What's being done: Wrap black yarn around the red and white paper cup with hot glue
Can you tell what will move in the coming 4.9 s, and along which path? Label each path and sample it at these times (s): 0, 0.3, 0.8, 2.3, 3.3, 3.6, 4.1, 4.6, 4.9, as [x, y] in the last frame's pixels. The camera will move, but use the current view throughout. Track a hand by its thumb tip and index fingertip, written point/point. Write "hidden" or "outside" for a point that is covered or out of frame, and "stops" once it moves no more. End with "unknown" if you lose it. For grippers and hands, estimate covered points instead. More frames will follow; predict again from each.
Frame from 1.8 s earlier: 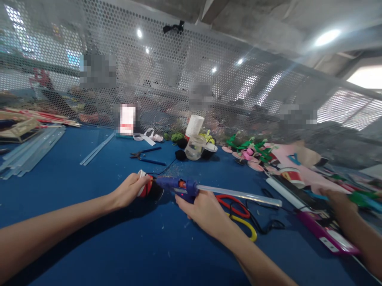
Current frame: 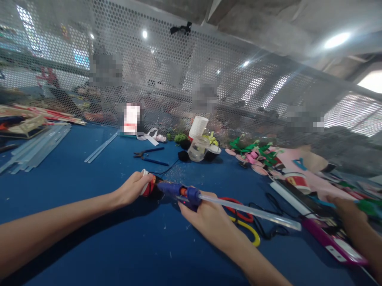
red and white paper cup wrapped in black yarn: [150, 186] [151, 187] [151, 186] [154, 186] [156, 191] [159, 195] stops
blue hot glue gun: [183, 193] [184, 192] [182, 194] hidden [207, 180] stops
black yarn strand: [170, 168] [170, 168] [170, 168] [170, 168] [167, 172] [166, 174] stops
left hand: [155, 175]/[148, 188] [155, 175]/[147, 188] [154, 175]/[148, 188] [155, 178]/[143, 192] [157, 179]/[155, 190] [161, 183]/[151, 196] [160, 186]/[150, 200] stops
right hand: [186, 200]/[181, 201] [186, 198]/[186, 205] [186, 202]/[181, 203] [180, 168]/[178, 179] [167, 165]/[166, 171] [165, 167]/[166, 174] [163, 171]/[165, 177] [162, 173]/[165, 180] [161, 175]/[165, 182]

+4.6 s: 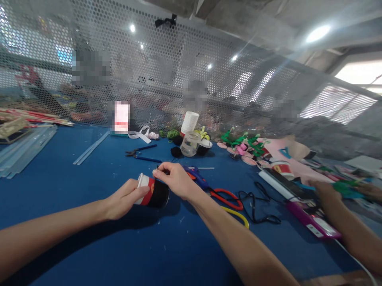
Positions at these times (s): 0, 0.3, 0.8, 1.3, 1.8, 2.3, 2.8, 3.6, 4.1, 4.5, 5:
red and white paper cup wrapped in black yarn: [152, 192] [152, 192] [153, 194] [151, 190] [152, 194] [150, 190] [147, 186] stops
blue hot glue gun: [195, 175] [195, 175] [195, 175] [195, 175] [195, 175] [190, 171] [193, 162] [179, 187] [174, 194] [174, 194] [173, 197]
left hand: [151, 185]/[142, 199] [150, 186]/[142, 200] [150, 188]/[141, 203] [151, 187]/[149, 198] [156, 188]/[144, 199] [152, 179]/[139, 194] [149, 175]/[136, 190] [148, 174]/[141, 190] [148, 173]/[143, 188] stops
right hand: [153, 171]/[157, 178] [152, 173]/[157, 180] [156, 169]/[154, 179] [159, 192]/[153, 181] [148, 216]/[148, 180] [193, 173]/[192, 173] [190, 173]/[191, 172] [178, 197]/[179, 206] [179, 201]/[177, 202] [180, 202]/[178, 205] [179, 203]/[178, 207]

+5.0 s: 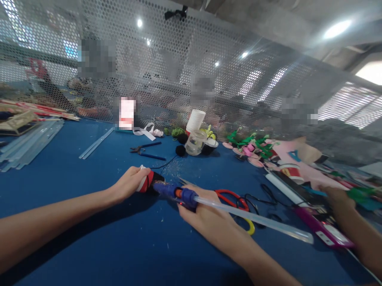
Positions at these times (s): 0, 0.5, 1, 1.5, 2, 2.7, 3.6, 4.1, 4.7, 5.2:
blue hot glue gun: [178, 195] [176, 196] [178, 195] [184, 187] [186, 185] [186, 183] [186, 184] [182, 191] [180, 195] [200, 170]
left hand: [151, 168]/[148, 182] [151, 169]/[149, 182] [152, 169]/[147, 183] [153, 171]/[146, 187] [152, 172]/[144, 188] [153, 173]/[141, 189] [152, 172]/[142, 188] [152, 171]/[142, 187] [152, 171]/[144, 186] [152, 171]/[141, 186]
right hand: [183, 200]/[182, 204] [183, 203]/[180, 208] [183, 201]/[181, 205] [186, 195]/[186, 201] [186, 194]/[190, 205] [185, 193]/[191, 204] [186, 196]/[193, 208] [186, 201]/[185, 203] [185, 203]/[183, 208] [191, 179]/[194, 179]

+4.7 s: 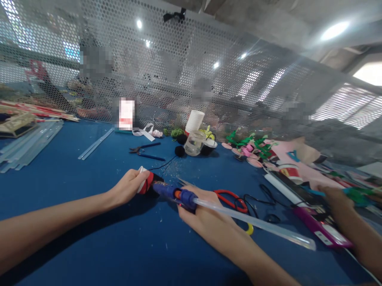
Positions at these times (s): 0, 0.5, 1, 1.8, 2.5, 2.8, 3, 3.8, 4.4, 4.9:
red and white paper cup wrapped in black yarn: [149, 182] [150, 184] [150, 183] [152, 188] [151, 188] [153, 191] [155, 192] [156, 193] [156, 192] [151, 184]
blue hot glue gun: [178, 195] [198, 170] [195, 168] [200, 174] stops
black yarn strand: [165, 165] [165, 165] [165, 165] [154, 169] [165, 169] [165, 170] [165, 171] [162, 172] [160, 173] [167, 168]
left hand: [151, 171]/[143, 187] [151, 171]/[140, 187] [150, 171]/[139, 186] [154, 178]/[140, 192] [153, 173]/[148, 187] [156, 175]/[147, 191] [156, 178]/[144, 194] [153, 182]/[139, 197] [152, 182]/[138, 198] [150, 167]/[147, 179]
right hand: [184, 204]/[182, 208] [190, 179]/[193, 180] [193, 167]/[199, 179] [152, 163]/[152, 168] [168, 156]/[170, 163] [168, 156]/[169, 164] [166, 158]/[167, 166] [160, 166]/[163, 174] [156, 172]/[162, 180] [165, 160]/[162, 177]

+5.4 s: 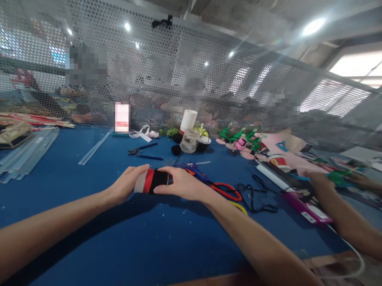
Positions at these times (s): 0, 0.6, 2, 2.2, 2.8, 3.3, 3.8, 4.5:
red and white paper cup wrapped in black yarn: [152, 181] [155, 191] [149, 181] stops
blue hot glue gun: [193, 168] [193, 168] [187, 176] [182, 183] [174, 192] [174, 194] [174, 195] [180, 187]
left hand: [151, 165]/[150, 178] [161, 188]/[149, 196] [151, 169]/[145, 184] [151, 167]/[148, 182] [148, 167]/[144, 178] [147, 167]/[144, 177] [147, 167]/[143, 178] [151, 169]/[146, 183]
right hand: [154, 190]/[154, 174] [150, 209]/[151, 178] [180, 187]/[181, 193] [176, 191]/[180, 195] [176, 196]/[178, 201] [177, 200]/[178, 203] [177, 200]/[179, 204] [179, 192]/[182, 197]

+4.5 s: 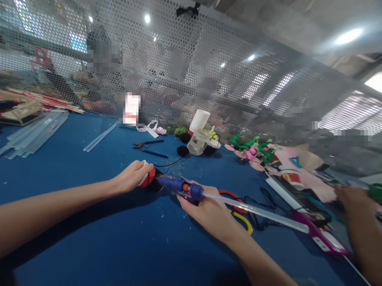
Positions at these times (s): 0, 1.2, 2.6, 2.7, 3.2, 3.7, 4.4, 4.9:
blue hot glue gun: [186, 189] [189, 181] [180, 195] [178, 196] [184, 190] [210, 161] [193, 164] [206, 173]
right hand: [182, 193]/[185, 199] [183, 188]/[188, 200] [180, 199]/[182, 207] [180, 201]/[182, 208] [180, 194]/[181, 198] [201, 167]/[203, 169] [186, 160]/[190, 173] [163, 153]/[162, 160]

